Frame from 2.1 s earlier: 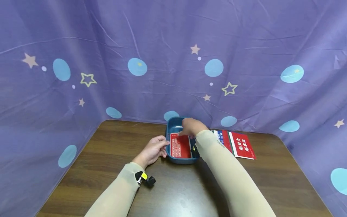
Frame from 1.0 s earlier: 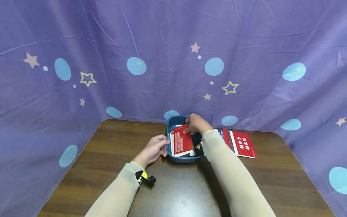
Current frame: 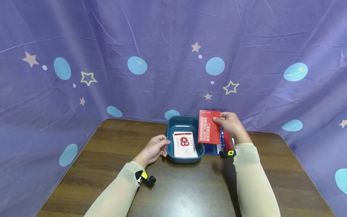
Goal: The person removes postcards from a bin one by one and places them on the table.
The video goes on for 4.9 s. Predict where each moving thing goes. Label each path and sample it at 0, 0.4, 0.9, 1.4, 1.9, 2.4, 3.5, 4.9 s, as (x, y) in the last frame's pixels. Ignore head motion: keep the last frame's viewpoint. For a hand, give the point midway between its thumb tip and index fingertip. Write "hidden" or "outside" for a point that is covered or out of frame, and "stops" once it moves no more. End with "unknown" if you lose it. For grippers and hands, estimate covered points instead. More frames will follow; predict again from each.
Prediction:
red postcard with boxed white text: (209, 127) (221, 130) (243, 136) (249, 141) (247, 145) (246, 146) (247, 148) (247, 148)
right hand: (209, 119) (220, 123) (240, 124) (250, 132) (249, 139) (248, 140) (193, 125) (180, 134)

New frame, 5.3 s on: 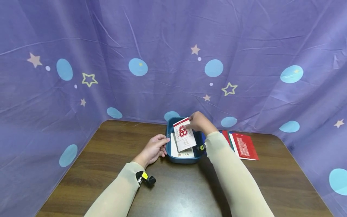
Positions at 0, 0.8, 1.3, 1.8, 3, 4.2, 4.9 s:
white postcard with round red emblem: (184, 134) (213, 129) (230, 130) (248, 137) (248, 145) stops
right hand: (183, 127) (211, 121) (229, 123) (248, 131) (250, 142) (185, 125) (175, 136)

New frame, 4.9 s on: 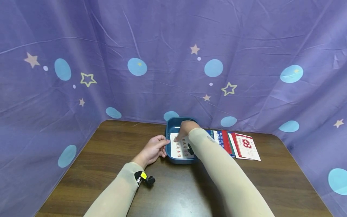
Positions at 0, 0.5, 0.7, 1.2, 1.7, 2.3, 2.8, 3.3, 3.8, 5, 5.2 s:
white postcard with red handwriting: (182, 146) (181, 144) (183, 141) (194, 127) (213, 127) (238, 133) (250, 141) (247, 145) (249, 145) stops
right hand: (175, 136) (179, 134) (181, 130) (192, 116) (213, 119) (237, 124) (253, 134) (246, 141) (247, 130) (183, 127) (179, 130)

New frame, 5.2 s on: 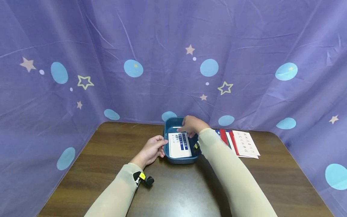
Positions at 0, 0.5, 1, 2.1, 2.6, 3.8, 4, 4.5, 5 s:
white postcard with blue text bars: (179, 145) (179, 146) (180, 142) (206, 124) (236, 129) (245, 142) stops
right hand: (177, 129) (174, 134) (179, 132) (206, 116) (235, 120) (245, 135) (237, 127) (204, 120) (176, 126)

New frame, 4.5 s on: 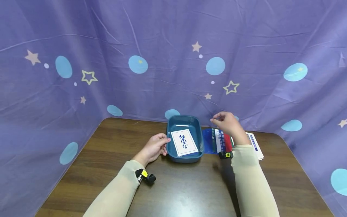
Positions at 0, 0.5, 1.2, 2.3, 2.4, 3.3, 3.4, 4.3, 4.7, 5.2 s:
white bordered postcard with blue emblem: (184, 142) (184, 142) (183, 144) (195, 124) (199, 125) (243, 127) (247, 129) (249, 143) stops
right hand: (208, 120) (179, 125) (177, 134) (193, 118) (198, 118) (242, 118) (248, 121) (251, 141) (250, 140) (229, 121)

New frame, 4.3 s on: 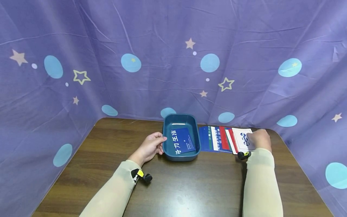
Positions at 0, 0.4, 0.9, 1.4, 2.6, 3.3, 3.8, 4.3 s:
blue postcard with white characters: (183, 141) (183, 141) (183, 141) (183, 141) (179, 142) (180, 132) (204, 122) (234, 127)
right hand: (247, 137) (246, 137) (225, 119) (188, 119) (172, 131) (177, 121) (204, 115) (234, 116)

